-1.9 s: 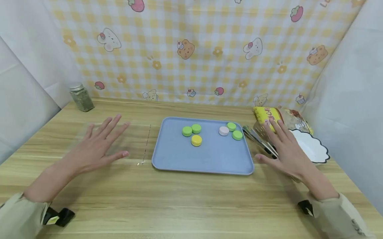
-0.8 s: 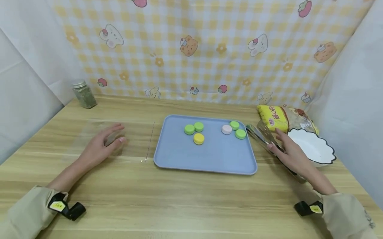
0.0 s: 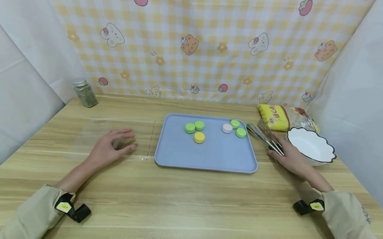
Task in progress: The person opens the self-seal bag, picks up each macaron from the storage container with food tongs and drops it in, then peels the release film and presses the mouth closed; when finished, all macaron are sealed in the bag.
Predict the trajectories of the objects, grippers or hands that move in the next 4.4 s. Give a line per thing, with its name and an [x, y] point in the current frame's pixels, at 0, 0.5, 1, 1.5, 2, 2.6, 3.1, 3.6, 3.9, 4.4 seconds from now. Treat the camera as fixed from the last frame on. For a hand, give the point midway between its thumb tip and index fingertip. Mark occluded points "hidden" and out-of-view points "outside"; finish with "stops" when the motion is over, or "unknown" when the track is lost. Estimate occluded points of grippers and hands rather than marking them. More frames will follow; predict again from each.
metal food tongs: [266, 139] [266, 139] [266, 139] [266, 139] [266, 139] [267, 140] [268, 139] [272, 131] [260, 128] [232, 145]
left hand: [131, 143] [132, 148] [132, 148] [135, 151] [136, 151] [135, 150] [133, 149] stops
right hand: [270, 141] [271, 143] [271, 143] [271, 143] [271, 143] [275, 154] [284, 156] [286, 142] [271, 139] [244, 154]

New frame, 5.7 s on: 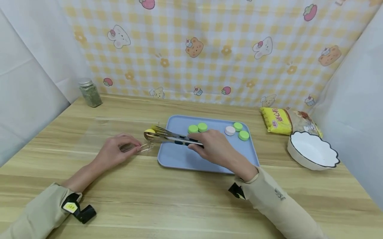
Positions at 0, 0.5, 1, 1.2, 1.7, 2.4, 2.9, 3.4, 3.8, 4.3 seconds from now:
metal food tongs: [174, 138] [171, 142] [170, 142] [169, 139] [164, 139] [164, 142] [165, 141] [165, 144] [166, 145] [170, 141]
yellow macaron: [150, 133] [149, 139] [148, 140] [147, 136] [142, 136] [142, 140] [142, 139] [142, 141] [143, 144] [145, 140]
left hand: [136, 149] [131, 139] [130, 138] [132, 139] [132, 137] [134, 139] stops
right hand: [186, 145] [183, 148] [182, 148] [181, 146] [175, 145] [174, 146] [174, 144] [174, 147] [176, 147] [180, 145]

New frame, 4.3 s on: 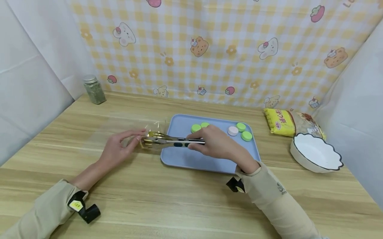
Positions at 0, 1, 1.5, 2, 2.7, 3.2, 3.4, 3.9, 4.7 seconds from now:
right hand: [184, 145] [186, 142] [180, 142] [177, 144] [174, 143] [181, 141] [179, 141] [177, 142] [184, 145]

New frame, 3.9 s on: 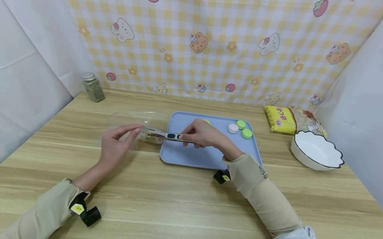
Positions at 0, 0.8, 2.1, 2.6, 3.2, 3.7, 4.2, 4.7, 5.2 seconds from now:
metal food tongs: [171, 136] [175, 139] [172, 145] [174, 138] [171, 136] [167, 142] [172, 136] [165, 138] [170, 139]
yellow macaron: [148, 135] [148, 140] [143, 146] [142, 139] [140, 134] [140, 142] [140, 135] [139, 137] [143, 139]
left hand: [137, 129] [142, 135] [138, 137] [134, 130] [137, 126] [135, 124] [136, 128] [138, 129] [131, 126]
right hand: [176, 141] [183, 144] [182, 148] [184, 141] [180, 140] [174, 144] [181, 139] [171, 142] [176, 141]

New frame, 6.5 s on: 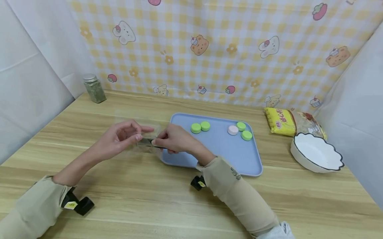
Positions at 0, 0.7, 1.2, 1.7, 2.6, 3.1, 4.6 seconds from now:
metal food tongs: [148, 142] [152, 141] [153, 138] [171, 139] [188, 133] [188, 131] [238, 126]
yellow macaron: [131, 139] [128, 137] [125, 146] [124, 144] [121, 141] [119, 143] hidden
right hand: [153, 148] [160, 147] [161, 146] [181, 144] [197, 141] [197, 138] [248, 130]

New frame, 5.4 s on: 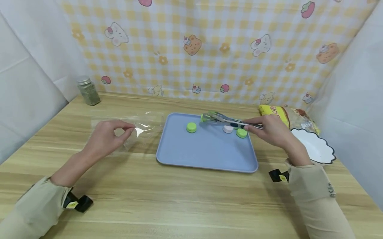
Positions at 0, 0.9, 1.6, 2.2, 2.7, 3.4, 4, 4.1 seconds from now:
clear self-seal plastic bag: [129, 131] [128, 131] [128, 133] [127, 136] [126, 136] stops
metal food tongs: [232, 122] [176, 132] [169, 136] [171, 130] [161, 133] [160, 136] [151, 133] [149, 133]
green macaron: [206, 118] [150, 130] [145, 135] [146, 128] [136, 130] [136, 135] [128, 131] hidden
right hand: [243, 126] [187, 135] [178, 138] [181, 133] [170, 135] [166, 138] [158, 134] [155, 135]

